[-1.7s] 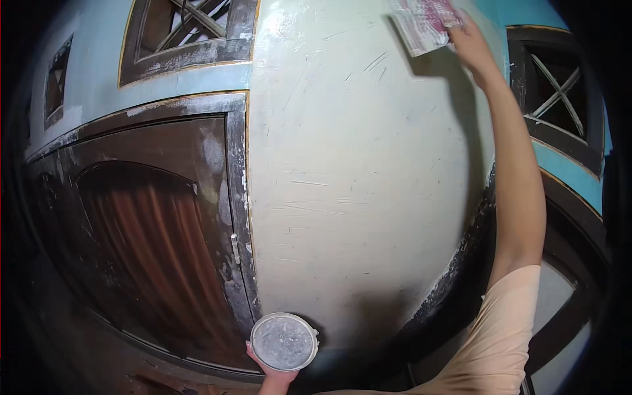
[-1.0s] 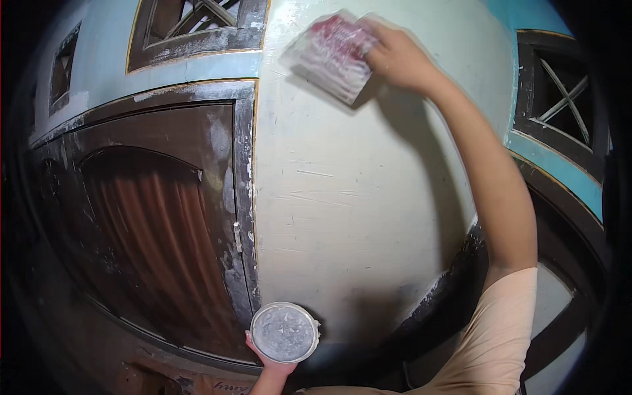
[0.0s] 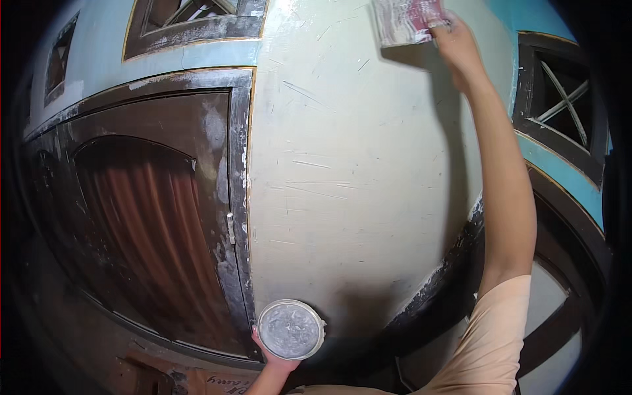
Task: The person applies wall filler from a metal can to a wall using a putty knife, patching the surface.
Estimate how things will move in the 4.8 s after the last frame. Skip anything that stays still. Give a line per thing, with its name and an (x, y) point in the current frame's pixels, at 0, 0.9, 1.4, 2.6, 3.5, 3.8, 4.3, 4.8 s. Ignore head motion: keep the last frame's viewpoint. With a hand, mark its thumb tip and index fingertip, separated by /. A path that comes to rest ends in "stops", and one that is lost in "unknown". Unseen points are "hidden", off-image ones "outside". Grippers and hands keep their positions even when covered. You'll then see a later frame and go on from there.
round metal can lid: (290, 330) (287, 324) (273, 314) (274, 319) (291, 322) (298, 328) (287, 325) (306, 323)
red putty knife: (409, 18) (303, 258) (298, 301) (306, 325) (323, 313) (312, 321) (308, 326) (364, 297)
left hand: (252, 327)/(289, 306) (248, 320)/(284, 300) (229, 322)/(262, 294) (252, 331)/(279, 298) (249, 310)/(286, 298) (261, 312)/(300, 304) (252, 317)/(285, 304) (266, 318)/(298, 303)
right hand: (427, 15)/(425, 13) (325, 254)/(316, 237) (335, 302)/(321, 291) (332, 328)/(318, 321) (338, 314)/(331, 306) (331, 323)/(321, 321) (325, 327)/(314, 324) (367, 309)/(367, 300)

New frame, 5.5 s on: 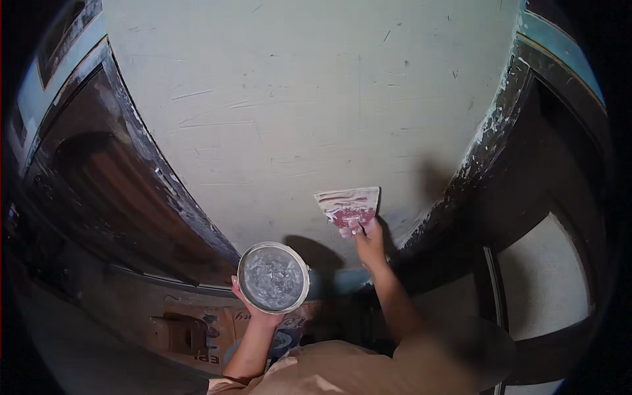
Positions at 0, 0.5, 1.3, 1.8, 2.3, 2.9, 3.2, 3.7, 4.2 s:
round metal can lid: (274, 277) (268, 268) (275, 272) (292, 272) (290, 271) (285, 274) (283, 276) (290, 265) (288, 195)
red putty knife: (350, 208) (324, 256) (304, 262) (307, 272) (436, 57) (430, 28) (431, 31) (413, 117) (384, 181)
left hand: (231, 277)/(261, 256) (224, 275)/(254, 249) (248, 301)/(280, 243) (251, 267)/(290, 241) (239, 273)/(280, 241) unknown
right hand: (353, 222)/(352, 214) (342, 257)/(336, 246) (331, 266)/(313, 259) (334, 263)/(324, 256) (465, 76)/(464, 60) (455, 38)/(451, 32) (456, 44)/(451, 29) (439, 128)/(436, 115) (409, 182)/(408, 170)

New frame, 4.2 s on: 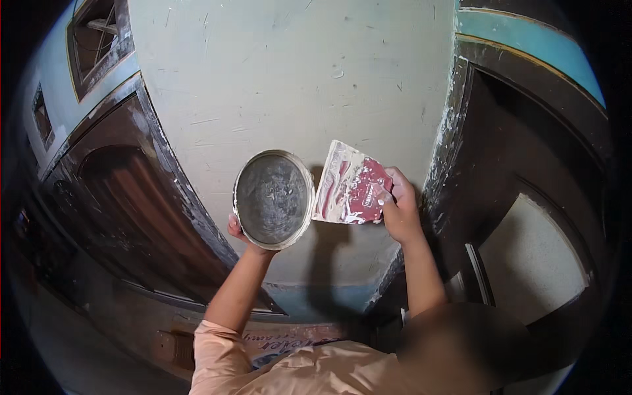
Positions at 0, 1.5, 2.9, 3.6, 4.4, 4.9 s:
round metal can lid: (275, 199) (284, 183) (303, 199) (300, 199) (277, 198) (270, 198)
red putty knife: (352, 186) (318, 173) (327, 178) (315, 165) (313, 190) (286, 134)
left hand: (233, 215)/(274, 171) (230, 183)/(272, 157) (251, 189)/(306, 163) (254, 192)/(293, 172) (232, 204)/(267, 171) (221, 212)/(250, 177)
right hand: (373, 184)/(372, 175) (346, 169)/(328, 144) (352, 169)/(329, 153) (336, 155)/(320, 131) (345, 201)/(329, 173) (323, 138)/(323, 126)

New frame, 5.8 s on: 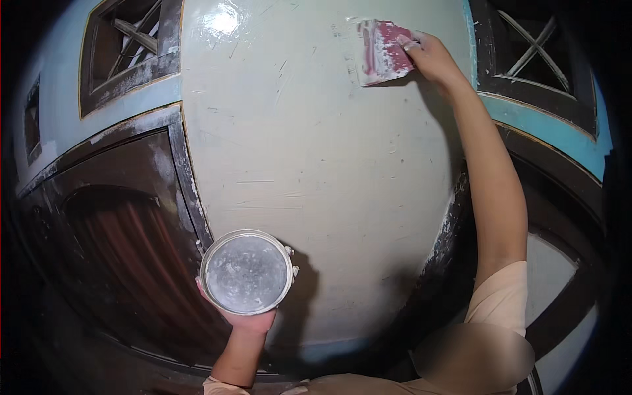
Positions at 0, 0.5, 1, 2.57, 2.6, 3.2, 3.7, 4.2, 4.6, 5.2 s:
round metal can lid: (247, 273) (243, 277) (248, 276) (251, 279) (251, 279) (251, 275) (251, 277) (249, 279) (254, 282) (255, 282)
red putty knife: (383, 51) (407, 50) (390, 60) (322, 76) (325, 72) (297, 69) (311, 67) (342, 60) (348, 53) (289, 39)
left hand: (198, 278)/(234, 244) (196, 281)/(240, 244) (202, 273)/(248, 242) (204, 278)/(247, 248) (204, 278)/(247, 249) (204, 274)/(254, 245) (205, 276)/(249, 249) (206, 278)/(248, 251) (212, 280)/(249, 255) (214, 281)/(254, 256)
right hand: (400, 43)/(394, 40) (426, 42)/(416, 36) (407, 46)/(402, 46) (327, 56)/(333, 53) (331, 50)/(336, 48) (313, 45)/(316, 44) (325, 46)/(330, 39) (354, 42)/(353, 44) (363, 34)/(360, 33) (316, 55)/(285, 47)

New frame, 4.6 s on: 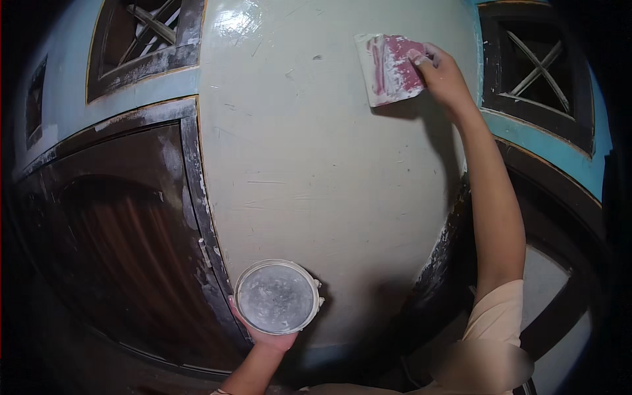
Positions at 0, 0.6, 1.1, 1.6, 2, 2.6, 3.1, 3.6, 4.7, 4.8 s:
round metal can lid: (276, 297) (279, 297) (280, 298) (279, 298) (278, 298) (287, 301) (311, 298) (336, 298) (341, 313) (340, 313)
red putty knife: (391, 69) (346, 45) (352, 71) (354, 76) (381, 61) (368, 102) (387, 234) (381, 263) (365, 291) (363, 291)
left hand: (231, 296)/(270, 268) (233, 297)/(275, 270) (234, 297)/(276, 270) (234, 297)/(275, 271) (235, 295)/(279, 269) (240, 301)/(282, 274) (263, 301)/(304, 273) (293, 312)/(317, 278) (317, 341)/(332, 285) (308, 332)/(329, 284)
right hand: (410, 53)/(405, 51) (369, 68)/(342, 54) (357, 100)/(342, 85) (362, 105)/(347, 91) (388, 91)/(374, 71) (374, 136)/(362, 124) (401, 247)/(404, 234) (397, 255)/(395, 235) (382, 275)/(378, 256) (380, 276)/(376, 253)

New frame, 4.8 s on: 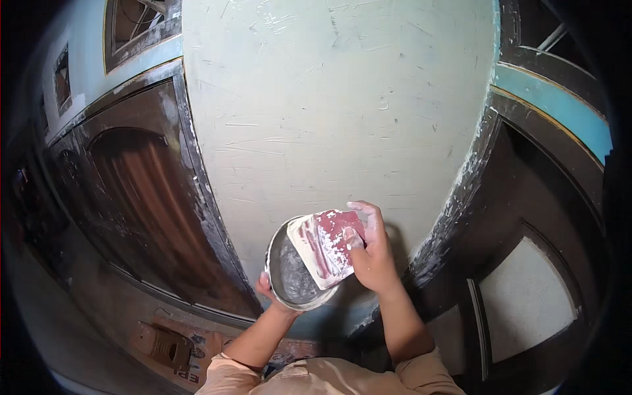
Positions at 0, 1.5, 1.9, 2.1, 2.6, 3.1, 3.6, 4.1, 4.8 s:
round metal can lid: (301, 264) (295, 248) (294, 247) (294, 247) (294, 248) (294, 249) (305, 256) (299, 258) (302, 270)
red putty knife: (326, 246) (437, 14) (444, 15) (437, 8) (439, 14) (430, 47) (358, 231) (365, 251) (341, 253)
left hand: (258, 273)/(302, 232) (243, 243)/(284, 221) (243, 241)/(285, 217) (242, 240)/(284, 218) (242, 243)/(282, 220) (243, 242)/(284, 221) (256, 251)/(295, 231) (249, 265)/(287, 235) (267, 284)/(302, 244)
right hand: (349, 235)/(349, 208) (436, 42)/(416, 16) (444, 45)/(423, 16) (440, 35)/(419, 7) (443, 44)/(421, 15) (430, 74)/(409, 53) (373, 235)/(375, 212) (383, 267)/(387, 233) (364, 268)/(352, 248)

